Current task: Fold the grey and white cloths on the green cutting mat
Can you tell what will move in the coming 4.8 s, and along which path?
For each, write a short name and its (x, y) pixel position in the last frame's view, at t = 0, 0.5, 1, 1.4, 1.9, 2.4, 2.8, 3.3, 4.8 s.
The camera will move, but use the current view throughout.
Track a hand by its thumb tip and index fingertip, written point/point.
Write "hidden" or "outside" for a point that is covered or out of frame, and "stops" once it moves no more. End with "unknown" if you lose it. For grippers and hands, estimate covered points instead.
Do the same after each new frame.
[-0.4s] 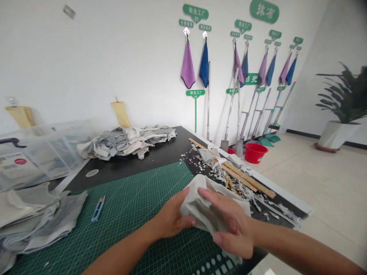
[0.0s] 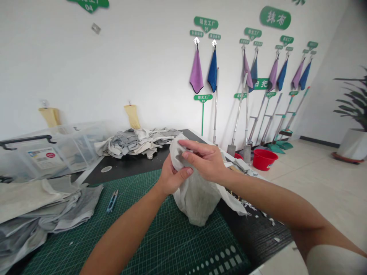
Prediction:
light grey cloth: (196, 191) (182, 194) (171, 162) (167, 167) (182, 163) (182, 170) (180, 202) (168, 222) (152, 223)
left hand: (191, 169)/(187, 149) (168, 156)/(145, 130) (162, 185)/(162, 178) (135, 176)/(136, 172) (139, 182)/(137, 178) (121, 181)/(125, 176) (75, 218)/(76, 207) (125, 198)/(127, 196) outside/(177, 271)
right hand: (185, 155)/(180, 142) (161, 133)/(147, 122) (155, 63)/(152, 22) (185, 65)/(179, 26) (210, 93)/(225, 40) (231, 81)/(262, 29) (264, 64)/(262, 38) (197, 128)/(194, 123) (199, 251)/(195, 248)

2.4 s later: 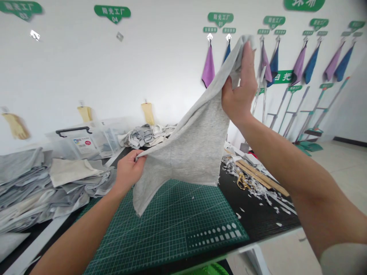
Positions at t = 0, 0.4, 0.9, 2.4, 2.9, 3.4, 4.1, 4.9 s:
light grey cloth: (189, 147) (186, 160) (178, 194) (165, 194) (165, 193) (164, 193) (163, 191) (157, 183)
small white fabric scrap: hidden hidden hidden (200, 244) (193, 232) (200, 228) hidden hidden
left hand: (144, 156)/(146, 154) (124, 162)/(125, 156) (144, 173)/(145, 173) (178, 233)/(184, 229) (177, 230)/(183, 223) (175, 228)/(181, 223) (175, 226)/(182, 222) (168, 187)/(172, 181)
right hand: (227, 76)/(248, 37) (251, 61)/(252, 41) (205, 120)/(202, 115) (202, 215)/(199, 215) (195, 231)/(195, 231) (204, 226)/(203, 232) (235, 162)/(235, 164) (178, 201)/(177, 184)

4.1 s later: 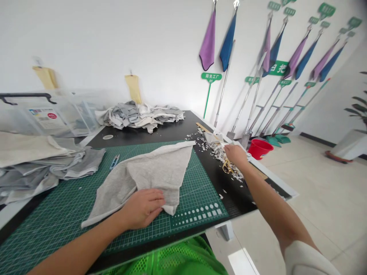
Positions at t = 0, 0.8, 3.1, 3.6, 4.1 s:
light grey cloth: (148, 174) (140, 166) (120, 139) (119, 135) (146, 178)
left hand: (159, 209)/(167, 204) (153, 171)/(159, 165) outside outside (117, 122)/(117, 127)
right hand: (225, 148)/(225, 150) (164, 185)/(164, 168) (209, 132)/(222, 129) (221, 112)/(229, 112) (177, 129)/(179, 132)

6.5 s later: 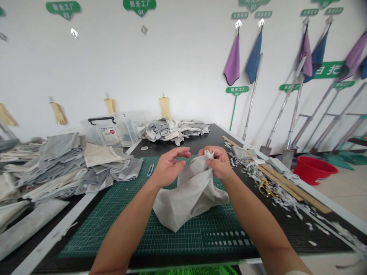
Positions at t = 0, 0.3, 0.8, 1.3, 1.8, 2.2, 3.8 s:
light grey cloth: (190, 195) (192, 199) (191, 203) (191, 205) (192, 207) (194, 210) (200, 207)
left hand: (185, 162)/(191, 151) (194, 176)/(198, 171) (194, 179)/(199, 175) (197, 173)/(191, 176) (197, 173)/(199, 171) (199, 177)/(205, 167) (185, 212)/(189, 205)
right hand: (206, 161)/(212, 162) (208, 160)/(212, 162) (206, 165)/(209, 166) (203, 168)/(209, 169) (206, 167)/(209, 168) (204, 168)/(208, 168) (226, 151)/(231, 155)

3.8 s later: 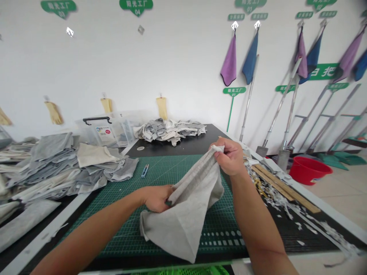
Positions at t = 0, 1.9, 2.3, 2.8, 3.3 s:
light grey cloth: (186, 208) (176, 156) (182, 140) (178, 215) (178, 225)
left hand: (174, 212)/(178, 205) (146, 119)/(142, 120) (143, 150)/(146, 145) (137, 255)/(135, 251) (135, 274)/(132, 269)
right hand: (213, 152)/(218, 155) (220, 95)/(223, 103) (226, 124)/(229, 126) (243, 247)/(229, 244) outside

